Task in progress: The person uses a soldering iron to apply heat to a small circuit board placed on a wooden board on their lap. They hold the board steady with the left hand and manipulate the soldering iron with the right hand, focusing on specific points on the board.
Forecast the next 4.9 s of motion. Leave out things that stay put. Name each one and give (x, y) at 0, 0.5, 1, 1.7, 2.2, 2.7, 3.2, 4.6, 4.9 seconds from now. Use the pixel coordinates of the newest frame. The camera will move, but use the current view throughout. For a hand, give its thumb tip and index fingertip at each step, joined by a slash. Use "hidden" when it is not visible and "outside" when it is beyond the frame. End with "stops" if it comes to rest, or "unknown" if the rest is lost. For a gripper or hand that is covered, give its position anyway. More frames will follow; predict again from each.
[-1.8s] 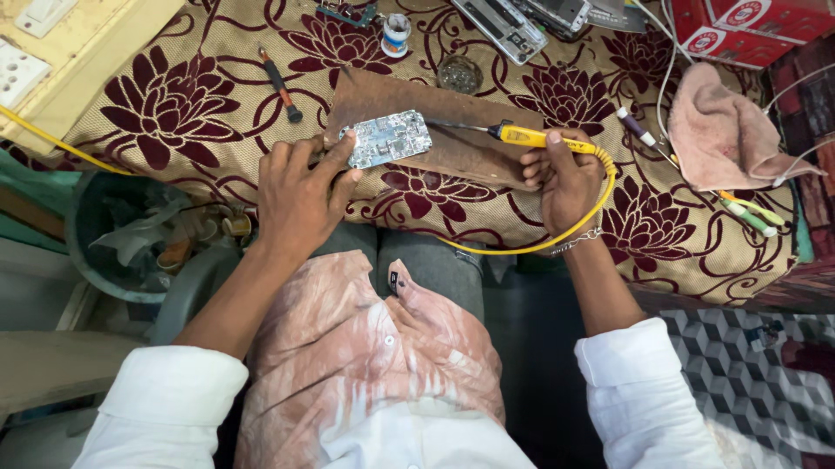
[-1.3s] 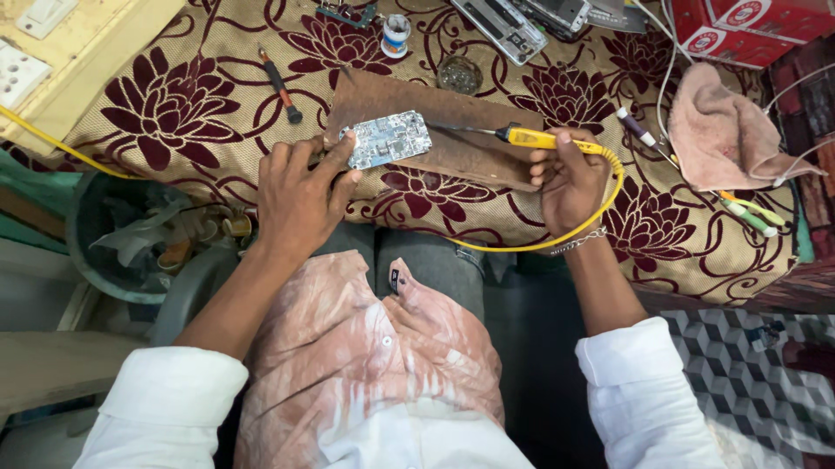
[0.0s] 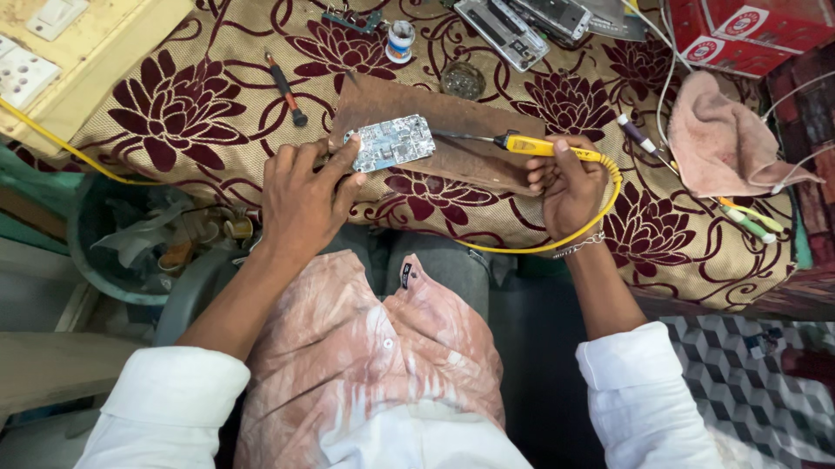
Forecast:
right hand: (562, 141)/(549, 141) (561, 143)/(549, 142) (561, 144)/(548, 143) (562, 143)/(550, 141) (562, 142)/(546, 142) (561, 143)/(544, 144) (559, 143)/(542, 145) (568, 141)/(549, 140) (587, 137)/(555, 139)

